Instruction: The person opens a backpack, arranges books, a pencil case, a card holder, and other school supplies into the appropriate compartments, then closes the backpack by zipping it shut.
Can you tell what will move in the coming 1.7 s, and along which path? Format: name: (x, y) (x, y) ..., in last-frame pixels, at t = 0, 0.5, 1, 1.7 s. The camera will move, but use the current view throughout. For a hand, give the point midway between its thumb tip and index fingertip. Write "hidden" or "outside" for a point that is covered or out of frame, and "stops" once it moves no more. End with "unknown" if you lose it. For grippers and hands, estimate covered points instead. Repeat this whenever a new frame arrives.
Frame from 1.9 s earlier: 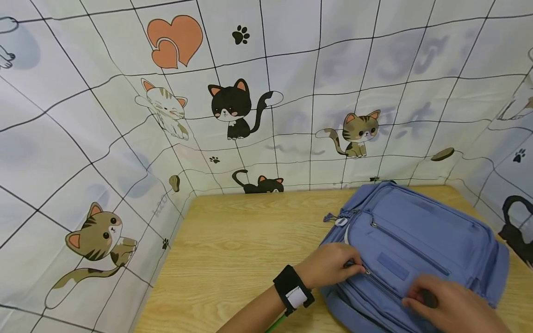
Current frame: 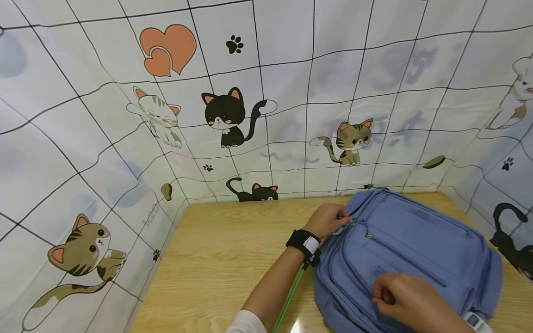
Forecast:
blue backpack: (407, 263) (407, 261) (406, 263) (350, 266)
left hand: (354, 222) (358, 215) (361, 236) (314, 255)
right hand: (382, 302) (420, 259) (459, 261) (389, 240)

